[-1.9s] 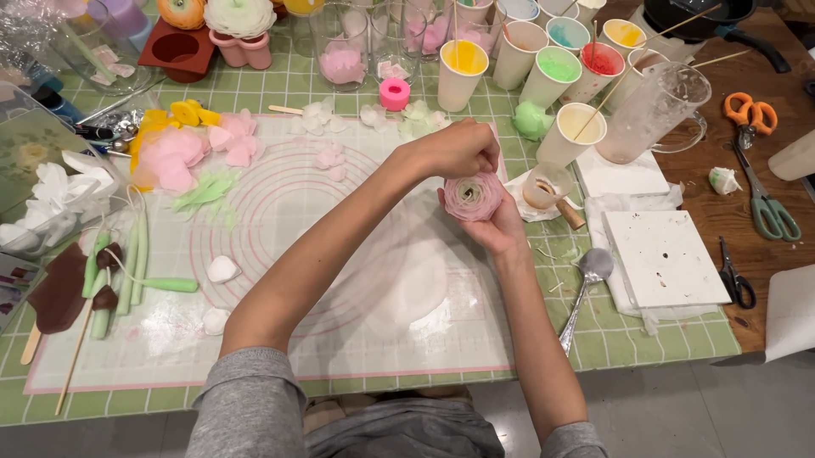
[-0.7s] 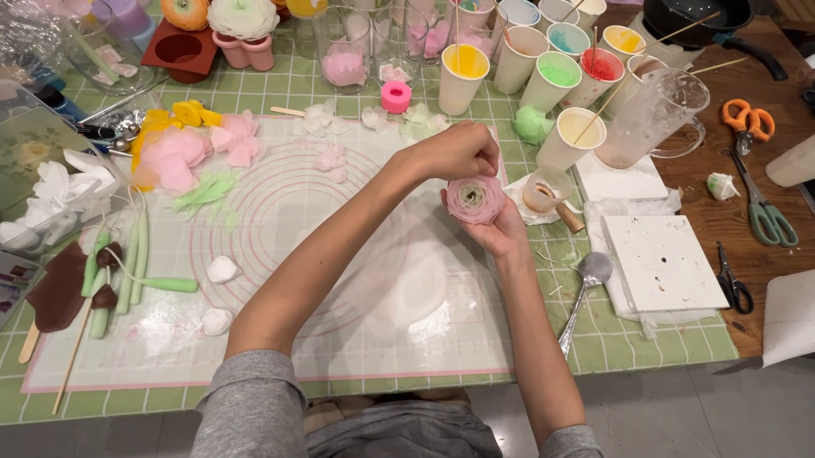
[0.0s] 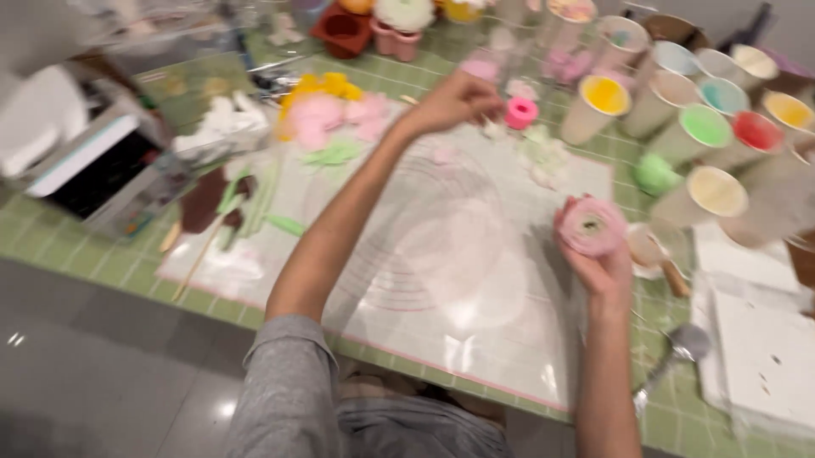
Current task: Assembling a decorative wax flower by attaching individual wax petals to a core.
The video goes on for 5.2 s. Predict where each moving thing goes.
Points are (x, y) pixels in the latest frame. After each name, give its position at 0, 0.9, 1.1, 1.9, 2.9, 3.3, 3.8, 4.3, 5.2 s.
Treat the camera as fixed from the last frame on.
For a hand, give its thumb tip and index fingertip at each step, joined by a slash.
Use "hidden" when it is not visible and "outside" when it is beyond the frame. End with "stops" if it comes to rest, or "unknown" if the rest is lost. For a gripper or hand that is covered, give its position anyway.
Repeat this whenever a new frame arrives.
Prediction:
pink wax flower: (592, 228) (585, 213) (586, 214) (578, 221) (549, 211) (550, 210) (556, 211) (582, 229) (575, 231)
pink wax petal: hidden hidden (318, 122) (334, 87) hidden hidden hidden (648, 182) (604, 207)
left hand: (500, 101)/(501, 110) (309, 125)/(312, 114) (314, 139)/(313, 124) (331, 74)/(332, 74) (680, 220)/(688, 222) (667, 224)/(673, 226) (666, 227)/(673, 228) (654, 172)/(662, 167) (600, 204)/(617, 209)
right hand: (607, 210)/(589, 198) (602, 208)/(583, 186) (604, 209)/(584, 188) (598, 210)/(573, 190) (589, 229)/(577, 222) (588, 230)/(575, 221) (595, 226)/(581, 220) (604, 209)/(589, 186) (610, 211)/(578, 197)

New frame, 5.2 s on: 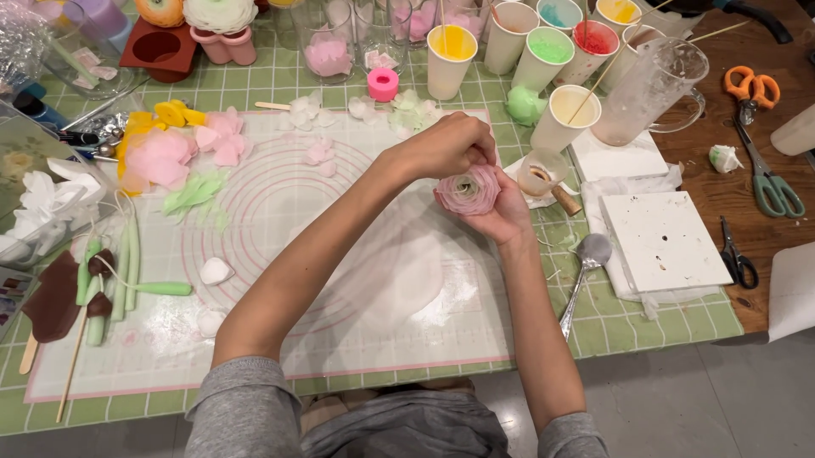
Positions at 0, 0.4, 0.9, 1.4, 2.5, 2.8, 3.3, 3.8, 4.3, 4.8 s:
pink wax flower: (467, 190) (465, 190) (469, 191) (475, 183) (480, 181) (479, 182) (479, 183) (478, 176) (467, 173) (483, 170)
left hand: (474, 161)/(490, 160) (469, 162)/(486, 162) (469, 163)/(486, 163) (474, 148)/(493, 139) (483, 145)/(494, 146) (482, 148)/(493, 145) (478, 151)/(490, 148) (477, 146)/(483, 139) (479, 179)/(483, 143) (474, 218)/(493, 131)
right hand: (491, 161)/(459, 156) (483, 165)/(458, 160) (483, 165)/(460, 162) (489, 162)/(471, 148) (493, 160)/(470, 150) (492, 159)/(472, 148) (493, 161)/(473, 149) (510, 151)/(475, 141) (496, 160)/(497, 142) (497, 161)/(471, 148)

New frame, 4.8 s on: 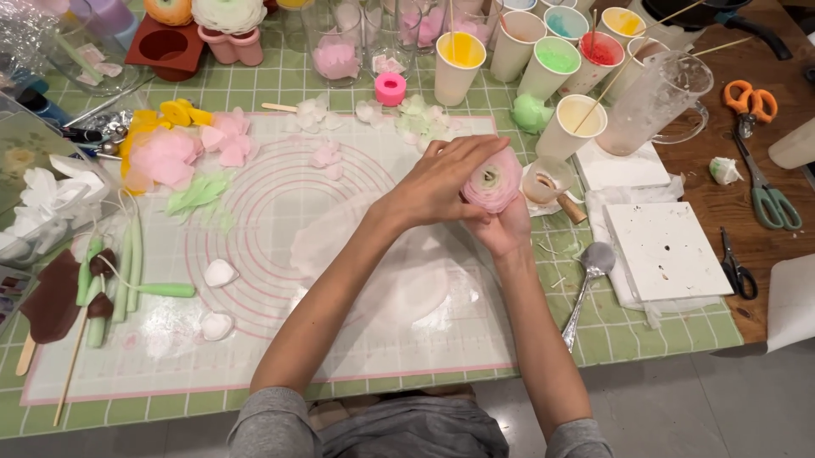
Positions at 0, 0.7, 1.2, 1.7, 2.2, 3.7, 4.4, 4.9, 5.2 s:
pink wax flower: (492, 178) (478, 186) (481, 190) (476, 196) stops
pink wax petal: hidden hidden hidden (236, 100) hidden (505, 157) (493, 175) stops
left hand: (482, 225)/(504, 140) (442, 181)/(450, 130) (168, 167)/(161, 143) (227, 103)/(220, 90) (555, 138)/(583, 133) (504, 148)/(506, 143) (486, 170)/(496, 169) stops
right hand: (505, 169)/(479, 156) (491, 170)/(459, 156) (494, 166)/(455, 158) (485, 170)/(451, 154) (497, 171)/(467, 165) (508, 162)/(469, 153) (497, 165)/(466, 158) (491, 170)/(463, 163) (493, 172)/(467, 164)

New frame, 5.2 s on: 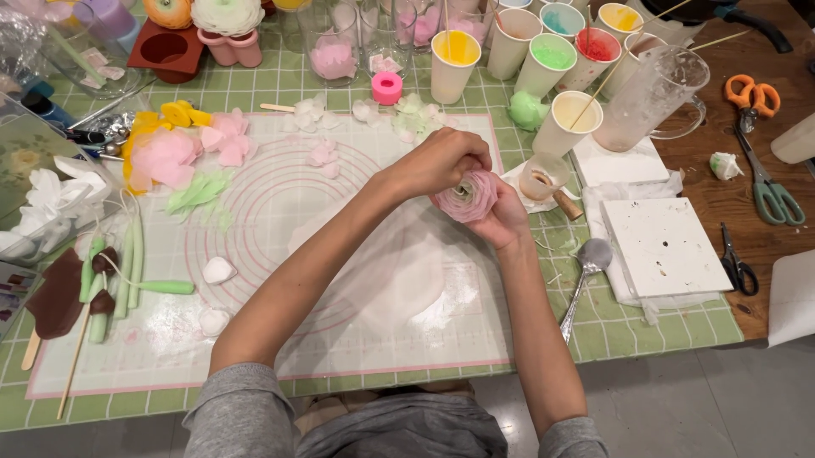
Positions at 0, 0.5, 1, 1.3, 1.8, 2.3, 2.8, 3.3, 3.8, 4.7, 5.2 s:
pink wax flower: (467, 195) (467, 194) (466, 193) (469, 191) (475, 190) (486, 177) (501, 178) (485, 174) (483, 174) (471, 191) (454, 175)
left hand: (470, 168)/(483, 167) (474, 166)/(486, 164) (471, 167)/(482, 166) (477, 162)/(487, 160) (484, 156)/(490, 152) (485, 143)/(493, 140) (446, 126)/(452, 119) (118, 112)/(121, 106) (165, 144)/(151, 133) (451, 86)/(465, 59) (557, 152)/(563, 152)
right hand: (483, 170)/(457, 163) (486, 165)/(458, 160) (482, 167)/(458, 163) (484, 168)/(460, 159) (493, 166)/(470, 159) (501, 162)/(478, 150) (520, 157)/(494, 143) (499, 153)/(474, 142) (498, 158)/(471, 145) (486, 169)/(459, 158) (493, 162)/(464, 141)

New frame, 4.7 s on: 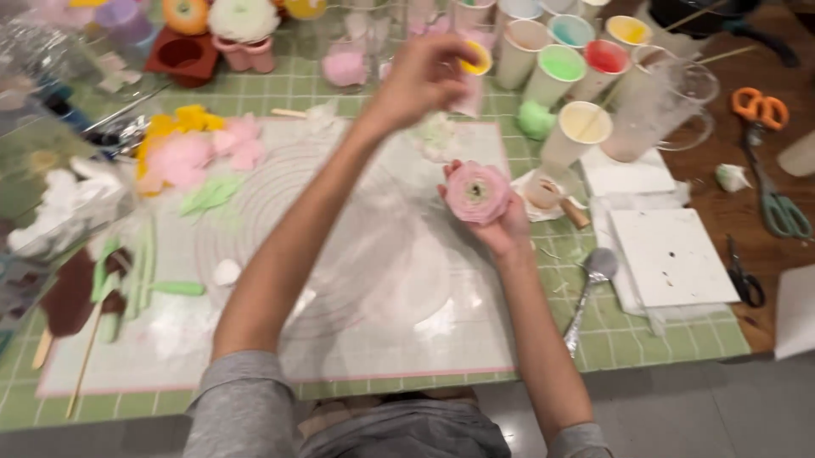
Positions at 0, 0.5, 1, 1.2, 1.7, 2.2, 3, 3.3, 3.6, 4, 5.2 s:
pink wax flower: (478, 193) (461, 178) (457, 180) (458, 180) (469, 197) (476, 197) (477, 198) (476, 198) (475, 199) (477, 196) (489, 190)
pink wax petal: (467, 94) hidden hidden hidden (550, 129) (493, 168) (493, 176) (493, 176) (492, 176) (491, 174) (494, 166)
left hand: (461, 90)/(475, 64) (564, 157)/(570, 158) (552, 169)/(560, 166) (557, 166)/(563, 163) (549, 120)/(550, 114) (486, 158)/(490, 157) (485, 169)/(492, 167) (484, 170)/(491, 168) (484, 170)/(491, 168) (482, 168)/(490, 165) (488, 157)/(491, 158)
right hand: (493, 172)/(466, 161) (501, 165)/(472, 144) (486, 175)/(466, 161) (491, 175)/(472, 158) (490, 174)/(466, 155) (493, 167)/(466, 159) (495, 168)/(474, 159) (491, 170)/(470, 162) (490, 170)/(470, 161) (492, 168)/(473, 159) (506, 166)/(486, 159)

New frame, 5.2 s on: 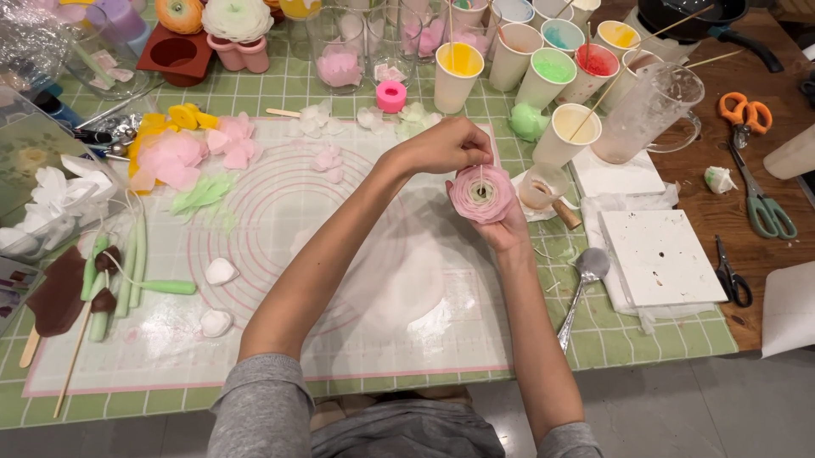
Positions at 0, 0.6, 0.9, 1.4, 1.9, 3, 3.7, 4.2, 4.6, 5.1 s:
pink wax flower: (483, 193) (508, 159) (495, 146) (478, 163) (471, 173) (464, 181) (453, 192) stops
pink wax petal: hidden hidden hidden hidden hidden hidden (169, 164) (496, 112) hidden hidden
left hand: (482, 160)/(485, 161) (485, 174)/(480, 119) (490, 194)/(484, 103) (473, 177)/(480, 136) (451, 176)/(466, 176) (236, 103)/(238, 87) (164, 146)/(153, 141) (471, 122)/(510, 97) (558, 171)/(566, 171) (545, 183)/(552, 175)
right hand: (499, 170)/(480, 163) (520, 160)/(496, 138) (515, 151)/(495, 128) (497, 157)/(477, 133) (490, 165)/(467, 152) (481, 168)/(463, 150) (475, 178)/(459, 153) (472, 185)/(453, 162) (486, 179)/(454, 164) (482, 181)/(455, 164)

